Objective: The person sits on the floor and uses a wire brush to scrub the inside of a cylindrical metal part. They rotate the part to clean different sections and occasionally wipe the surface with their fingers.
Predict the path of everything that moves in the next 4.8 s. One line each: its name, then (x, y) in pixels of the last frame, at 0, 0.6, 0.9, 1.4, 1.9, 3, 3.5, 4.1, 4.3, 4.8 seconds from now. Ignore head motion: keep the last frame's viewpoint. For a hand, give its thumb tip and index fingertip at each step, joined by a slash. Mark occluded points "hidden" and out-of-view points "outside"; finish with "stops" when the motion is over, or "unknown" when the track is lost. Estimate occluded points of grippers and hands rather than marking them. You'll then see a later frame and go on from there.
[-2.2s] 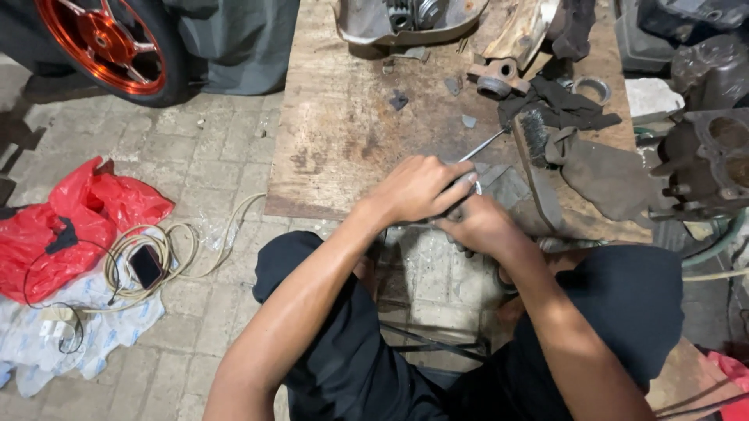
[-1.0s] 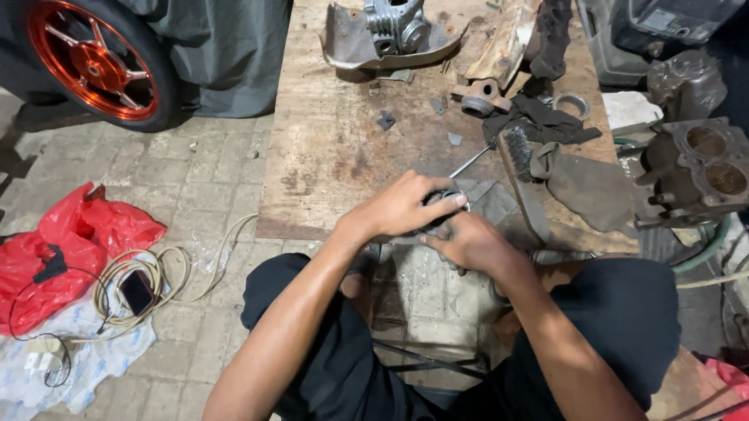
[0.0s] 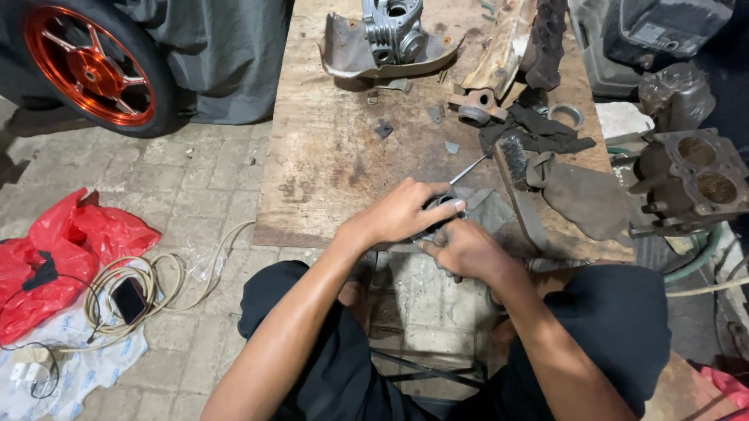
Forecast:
small gray piece of sandpaper: (439, 237) (439, 239) (450, 241) (451, 239) (460, 237) (462, 231) (451, 232) (450, 234) (451, 234) (459, 238)
right hand: (429, 242)/(442, 262) (428, 240)/(443, 260) (440, 248)/(452, 265) (443, 243)/(455, 261) (449, 247)/(459, 265) (446, 248)/(462, 258) (435, 246)/(450, 259) (438, 244)/(453, 258) (437, 245)/(452, 255) (445, 250)/(460, 262)

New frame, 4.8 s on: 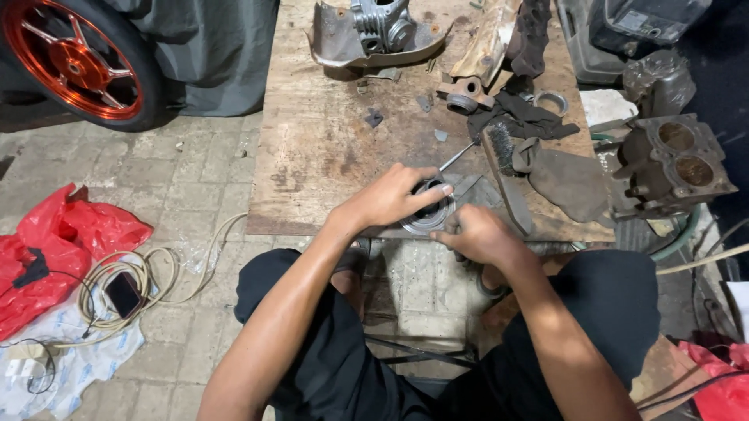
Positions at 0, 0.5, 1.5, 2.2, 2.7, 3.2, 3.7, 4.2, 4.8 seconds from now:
small gray piece of sandpaper: (452, 225) (439, 221) (433, 231) (429, 227) (432, 229) (424, 229) (424, 228) (420, 225) (426, 226)
left hand: (444, 196)/(436, 197) (440, 207)/(432, 191) stops
right hand: (439, 236)/(453, 248) (430, 232)/(438, 238) (421, 238)/(432, 243) (420, 237)/(433, 236) (419, 240)/(434, 238) (415, 238)/(430, 234) (419, 235)/(433, 239) (413, 233)/(426, 245) (418, 230)/(431, 239)

